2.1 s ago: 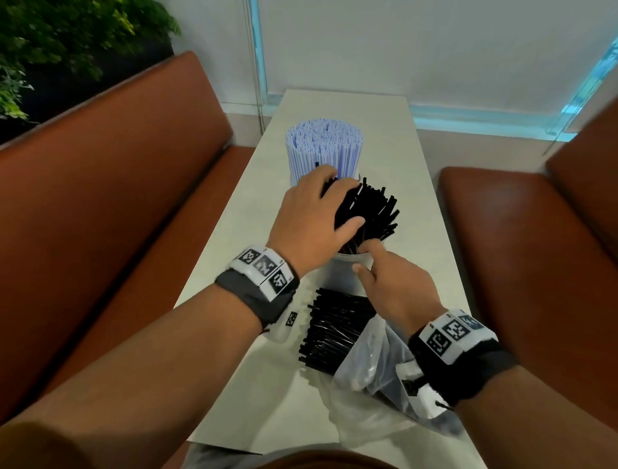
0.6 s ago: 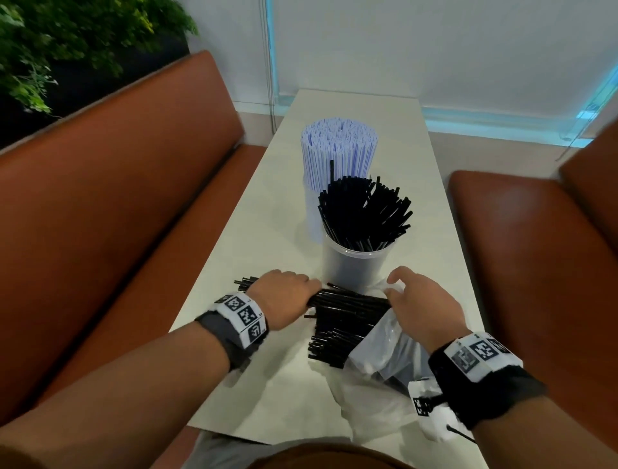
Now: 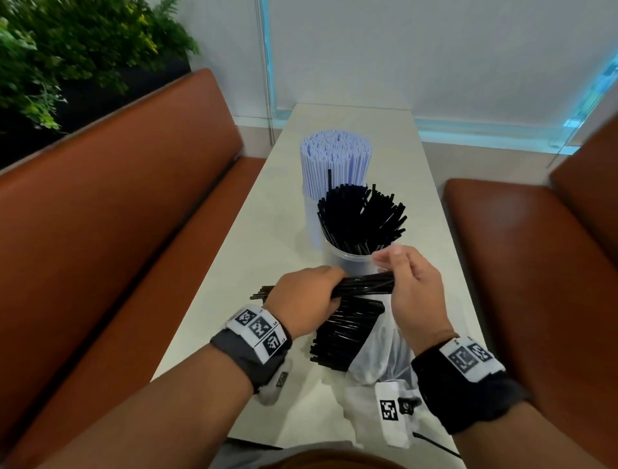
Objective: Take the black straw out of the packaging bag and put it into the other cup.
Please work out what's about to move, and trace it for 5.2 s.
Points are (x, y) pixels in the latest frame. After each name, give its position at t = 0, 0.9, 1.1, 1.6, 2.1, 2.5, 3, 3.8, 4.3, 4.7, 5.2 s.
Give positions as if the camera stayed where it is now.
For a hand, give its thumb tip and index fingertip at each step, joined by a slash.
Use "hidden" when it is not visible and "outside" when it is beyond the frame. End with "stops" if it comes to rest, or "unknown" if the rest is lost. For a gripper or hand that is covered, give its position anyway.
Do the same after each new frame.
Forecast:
bunch of black straws: (325, 288) (336, 224) (330, 223) (322, 238) (324, 177) (343, 202) hidden hidden hidden hidden hidden
bunch of black straws: hidden hidden hidden hidden hidden hidden hidden hidden hidden (333, 306) (294, 292)
left hand: (343, 294)/(347, 282) (357, 213)/(347, 204) (353, 222)/(343, 213) (331, 192)/(323, 194) (327, 129)/(316, 137) (359, 179)/(343, 191) (376, 215)/(367, 183) (338, 288)/(339, 293) (371, 321)/(378, 314) (361, 312)/(368, 294) (295, 297)/(300, 286)
right hand: (393, 248)/(374, 257) (388, 250)/(353, 260) (346, 277)/(345, 255) (345, 317)/(340, 279) (365, 261)/(372, 264) (363, 261)/(372, 263) (362, 261)/(374, 264) (376, 289)/(404, 298) (386, 292)/(389, 305) (384, 284)/(391, 293) (387, 259)/(386, 279)

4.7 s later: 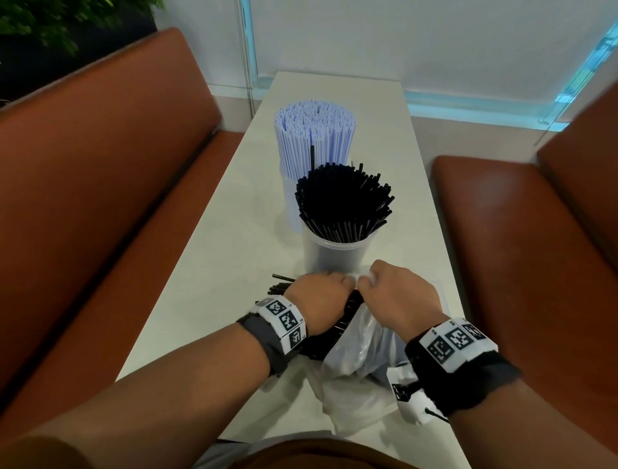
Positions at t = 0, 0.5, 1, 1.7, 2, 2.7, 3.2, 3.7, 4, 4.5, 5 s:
bunch of black straws: (314, 295) (271, 282) (293, 287) (321, 216) (315, 217) (302, 213) (292, 156) (323, 198) hidden hidden hidden
left hand: (343, 301)/(350, 282) (272, 287)/(277, 275) (331, 292)/(333, 270) (334, 190)/(322, 183) (333, 200)/(322, 189) (321, 189)/(314, 183) (300, 126)/(285, 110) (354, 198)/(327, 162) (359, 191)/(353, 153) (361, 212)/(356, 177) (313, 284)/(313, 289)
right hand: (367, 273)/(374, 282) (369, 248)/(369, 268) (356, 253)/(334, 265) (381, 240)/(348, 245) (351, 241)/(332, 242) (328, 298)/(323, 254) (344, 248)/(352, 251) (344, 247)/(352, 246) (344, 247)/(354, 248) (345, 246)/(348, 244) (352, 282)/(377, 291)

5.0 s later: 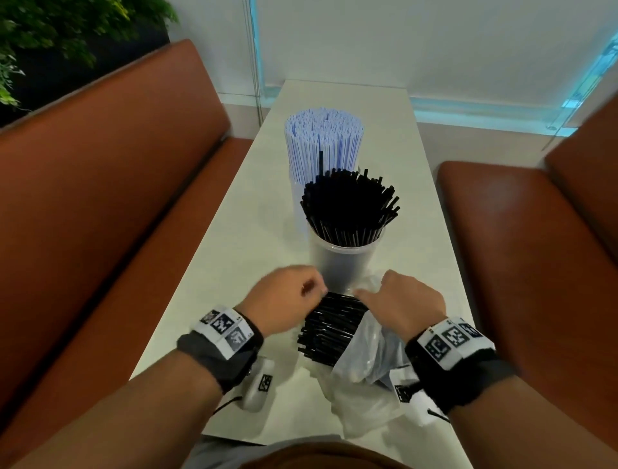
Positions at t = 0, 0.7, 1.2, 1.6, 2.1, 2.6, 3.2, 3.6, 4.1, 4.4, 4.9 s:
bunch of black straws: hidden (330, 306) (282, 292) (298, 287) (319, 285) (317, 219) (325, 214) (324, 223) (316, 189) (301, 168) hidden
left hand: (323, 287)/(322, 291) (359, 315)/(369, 304) (290, 294)/(286, 286) (305, 296)/(312, 279) (341, 293)/(345, 271) (339, 191)/(338, 181) (343, 190)/(334, 182) (340, 198)/(335, 188) (324, 145)/(320, 143) (293, 123)/(287, 124) (356, 190)/(317, 144)
right hand: (361, 285)/(386, 295) (381, 282)/(387, 299) (371, 274)/(373, 275) (365, 249)/(347, 257) (389, 242)/(364, 256) (397, 239)/(360, 252) (373, 236)/(357, 233) (330, 273)/(337, 278) (354, 255)/(361, 248) (352, 248)/(360, 253) (352, 250)/(360, 252)

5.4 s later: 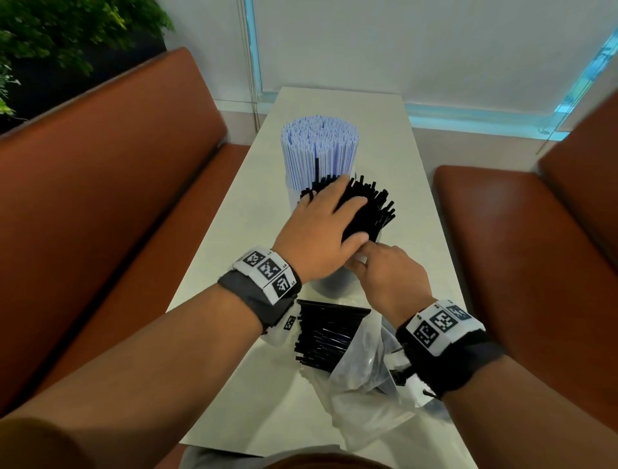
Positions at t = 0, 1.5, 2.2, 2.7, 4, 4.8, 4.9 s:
bunch of black straws: hidden (323, 314) (310, 304) (294, 293) (325, 226) (294, 173) (305, 181)
left hand: (363, 228)/(361, 196) (357, 331)/(363, 315) (336, 314)/(338, 304) (319, 299)/(328, 278) (338, 207)/(336, 202) (295, 144)/(291, 142) (314, 158)/(313, 160)
right hand: (349, 256)/(354, 257) (372, 295)/(380, 308) (373, 285)/(376, 274) (356, 258)/(341, 255) (335, 289)/(340, 287) (348, 256)/(354, 261) (347, 257)/(354, 260)

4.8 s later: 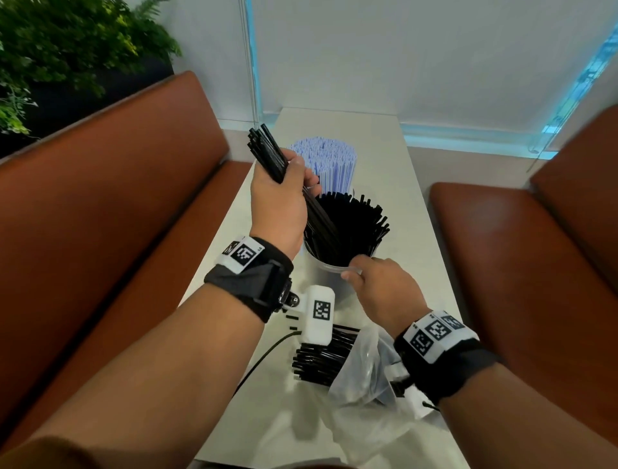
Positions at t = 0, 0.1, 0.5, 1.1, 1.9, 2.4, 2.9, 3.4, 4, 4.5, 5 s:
clear plastic packaging bag: (367, 382) (367, 382) (367, 382) (367, 382) (370, 376) (374, 381) (373, 366) (370, 379) stops
bunch of black straws: (296, 191) (307, 198) hidden hidden hidden hidden hidden hidden hidden hidden hidden
bunch of black straws: hidden hidden hidden hidden (336, 336) (325, 337) (292, 318) (315, 305) (321, 231) (322, 237) (313, 244)
left hand: (298, 165)/(294, 163) (315, 177)/(314, 180) (349, 212)/(307, 171) (363, 249)/(359, 210) (355, 346)/(360, 328) (353, 343)/(360, 330) (289, 321)/(289, 312) (320, 314)/(330, 294) (347, 221)/(337, 211) (346, 230)/(335, 221) (326, 218)/(319, 213)
right hand: (347, 269)/(353, 275) (346, 270)/(353, 273) (347, 269)/(353, 271) (352, 268)/(350, 270) (371, 305)/(379, 320) (373, 308)/(380, 323) (378, 298)/(377, 289) (373, 269)/(354, 274) (398, 257)/(357, 272) (360, 279)/(352, 261) (335, 317)/(331, 284)

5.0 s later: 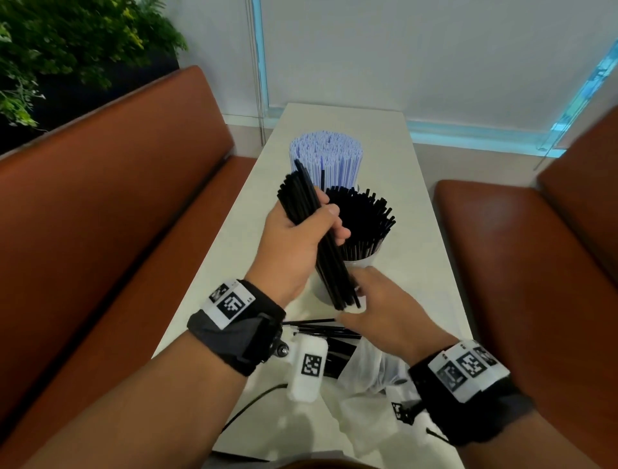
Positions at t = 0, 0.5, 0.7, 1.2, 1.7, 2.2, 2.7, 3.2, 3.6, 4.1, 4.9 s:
clear plastic packaging bag: (373, 377) (373, 377) (373, 377) (373, 377) (373, 377) (373, 377) (373, 377) (375, 370) (372, 367) (378, 371) (376, 357)
bunch of black straws: (320, 237) (310, 185) (311, 188) (319, 193) hidden hidden hidden hidden hidden hidden hidden
bunch of black straws: hidden hidden hidden hidden hidden hidden (335, 346) (337, 349) (334, 357) (325, 342) (312, 321)
left hand: (333, 210)/(326, 205) (317, 153)/(304, 148) (317, 154)/(304, 152) (335, 173)/(326, 177) (372, 200)/(324, 142) (372, 226)/(369, 200) (353, 229)/(350, 213) (336, 331)/(333, 322) (354, 337)/(353, 333) (367, 356)/(362, 348) (289, 326)/(296, 314)
right hand: (339, 311)/(336, 278) (354, 265)/(359, 266) (354, 265)/(358, 265) (353, 265)/(358, 264) (354, 264)/(358, 265) (353, 263)/(356, 260) (363, 264)/(363, 258) (383, 305)/(390, 315) (380, 298)/(387, 309) (379, 302)/(384, 312) (384, 293)/(387, 282)

